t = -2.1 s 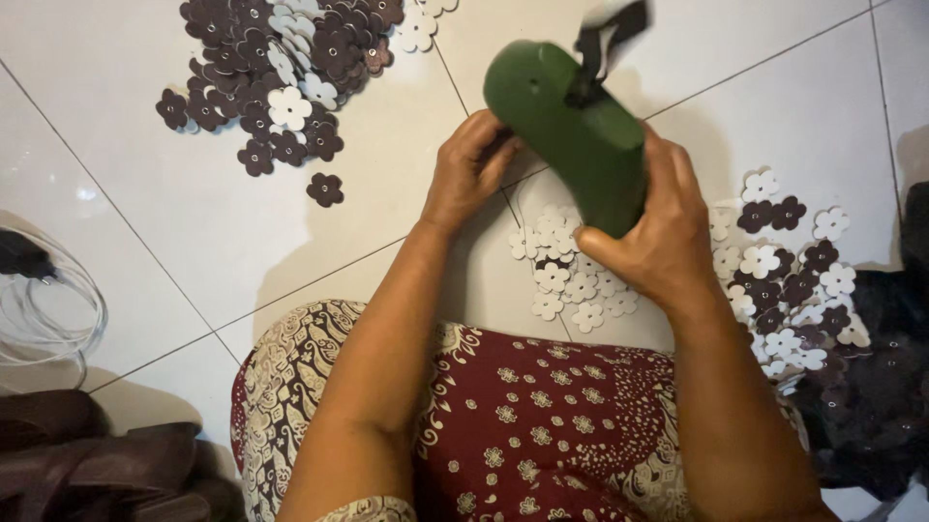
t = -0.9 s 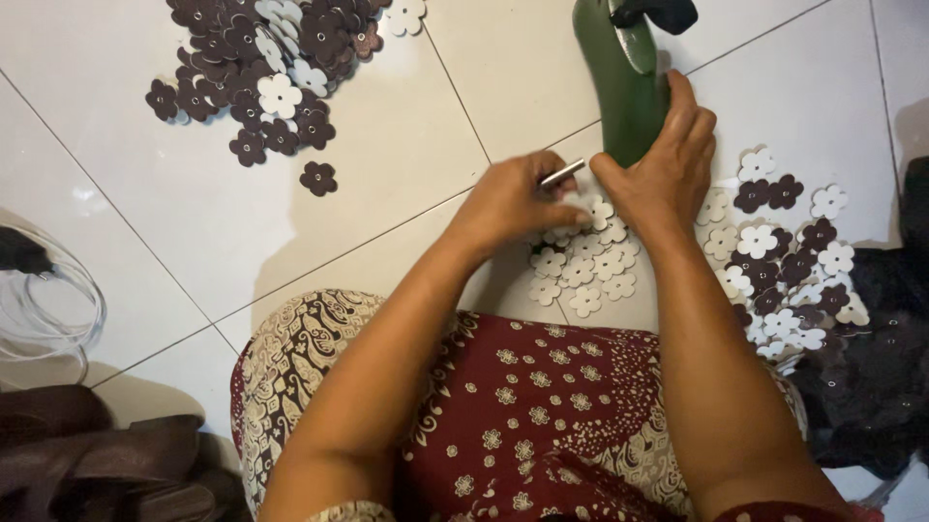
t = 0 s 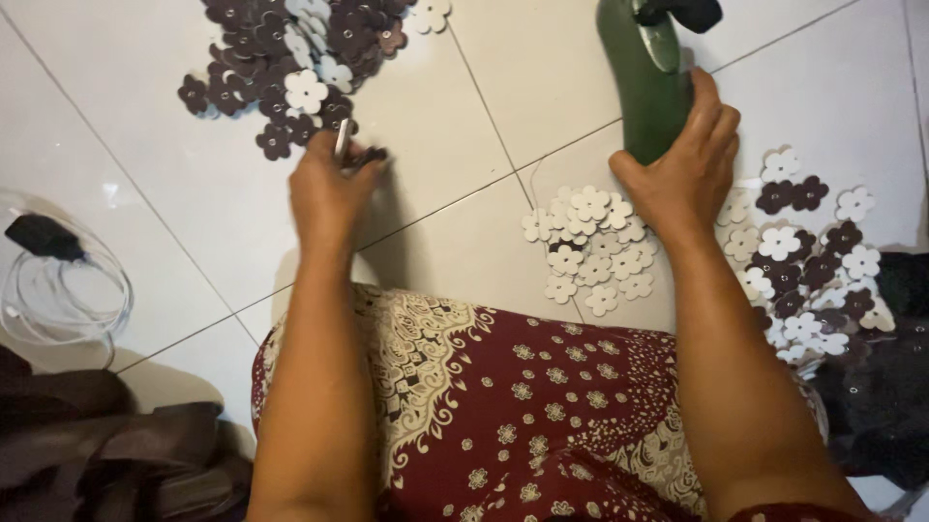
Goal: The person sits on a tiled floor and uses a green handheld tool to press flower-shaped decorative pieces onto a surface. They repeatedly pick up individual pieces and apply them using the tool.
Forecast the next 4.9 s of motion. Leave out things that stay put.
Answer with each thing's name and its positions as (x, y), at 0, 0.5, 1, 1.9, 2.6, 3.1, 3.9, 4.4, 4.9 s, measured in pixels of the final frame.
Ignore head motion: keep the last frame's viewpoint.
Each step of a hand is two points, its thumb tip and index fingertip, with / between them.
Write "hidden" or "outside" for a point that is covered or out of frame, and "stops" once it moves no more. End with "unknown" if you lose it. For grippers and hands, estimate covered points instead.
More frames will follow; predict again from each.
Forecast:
green shoe last: (649, 80) (644, 83) (645, 87) (644, 93) (643, 84) (605, 104) (696, 68) (656, 68) (655, 62)
metal punch rod: (343, 141) (517, 117) (490, 88) (496, 88) (538, 106) (496, 93) (424, 70) (526, 99) (584, 189)
brown and white flower cutout: (369, 157) (534, 119) (533, 122) (533, 122) (533, 122) (533, 122) (533, 122) (539, 112) hidden
left hand: (381, 164)/(354, 152) (529, 131)/(514, 114) (517, 77)/(491, 47) (529, 88)/(509, 67) (542, 116)/(545, 94) (547, 114)/(543, 88) (452, 59)/(452, 48) (537, 122)/(521, 110) (585, 227)/(579, 207)
right hand: (624, 159)/(704, 72) (622, 161)/(700, 72) (622, 161)/(702, 71) (622, 163)/(703, 71) (620, 171)/(702, 74) (613, 209)/(671, 97) (658, 153)/(673, 117) (629, 157)/(713, 69) (631, 154)/(714, 67)

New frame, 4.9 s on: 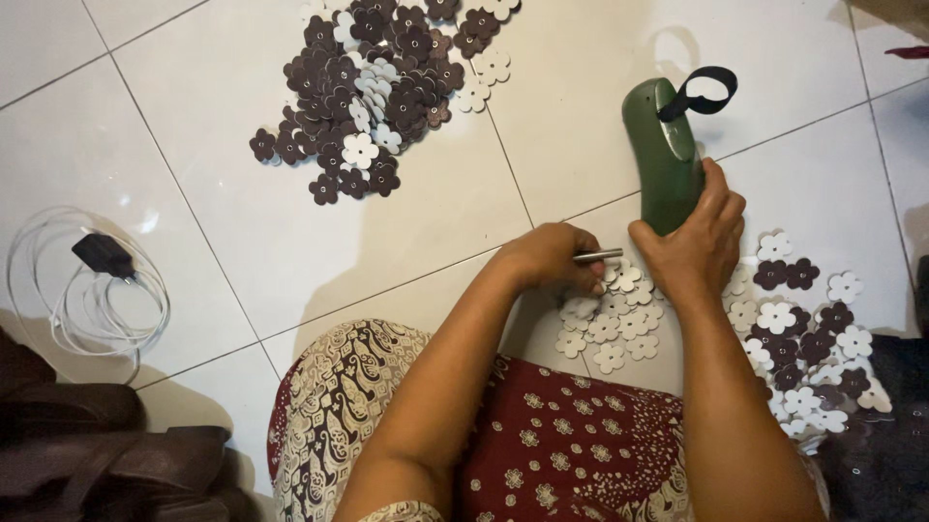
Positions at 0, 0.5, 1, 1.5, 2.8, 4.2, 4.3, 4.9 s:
green shoe last: (663, 152) (664, 156) (662, 162) (660, 163) (661, 168) (642, 181) (610, 192) (710, 163)
metal punch rod: (597, 255) (479, 88) (503, 139) (517, 157) (535, 162) hidden hidden (548, 159)
white flower cutout: (470, 94) (477, 92) (519, 139) (561, 187) (561, 187) hidden hidden (560, 181)
left hand: (596, 289)/(591, 271) (488, 102)/(473, 68) (519, 157)/(507, 135) (533, 148)/(526, 115) (551, 161)/(540, 137) (569, 186)/(573, 163) (564, 188)/(568, 160) (567, 185)/(546, 157)
right hand: (640, 228)/(715, 161) (638, 231)/(712, 164) (637, 230)/(713, 162) (638, 229)/(712, 163) (638, 230)/(711, 163) (626, 284)/(675, 195) (622, 284)/(672, 192) (696, 215)/(662, 210)

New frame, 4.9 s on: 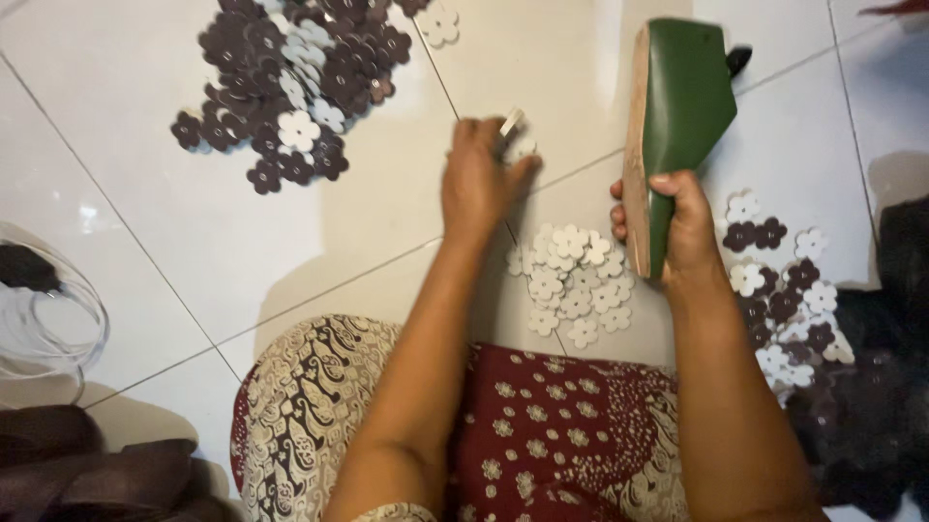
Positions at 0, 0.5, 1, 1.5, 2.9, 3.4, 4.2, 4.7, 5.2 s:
green shoe last: (676, 123) (675, 116) (657, 114) (651, 113) (647, 123) (647, 123) (648, 125) (667, 136) (668, 118)
metal punch rod: (508, 128) (558, 195) (421, 11) (435, 33) (459, 119) (463, 118) (479, 118) (514, 131) (514, 128)
white flower cutout: (523, 151) (542, 187) (561, 220) stops
white flower cutout: (440, 25) (440, 25) (440, 25) (455, 33) (505, 149) (505, 149) (505, 149) hidden hidden
left hand: (530, 155)/(506, 126) (567, 214)/(558, 196) (449, 22)/outside (466, 37)/(431, 3) (471, 100)/(455, 88) (475, 101)/(459, 87) (498, 121)/(484, 101) (519, 138)/(511, 120) (519, 136)/(514, 117)
right hand: (664, 180)/(629, 176) (628, 181)/(694, 131) (613, 191)/(700, 123) (614, 193)/(697, 122) (616, 196)/(695, 121) (616, 196)/(694, 121) (617, 195)/(695, 122) (604, 258)/(659, 169) (607, 242)/(646, 165)

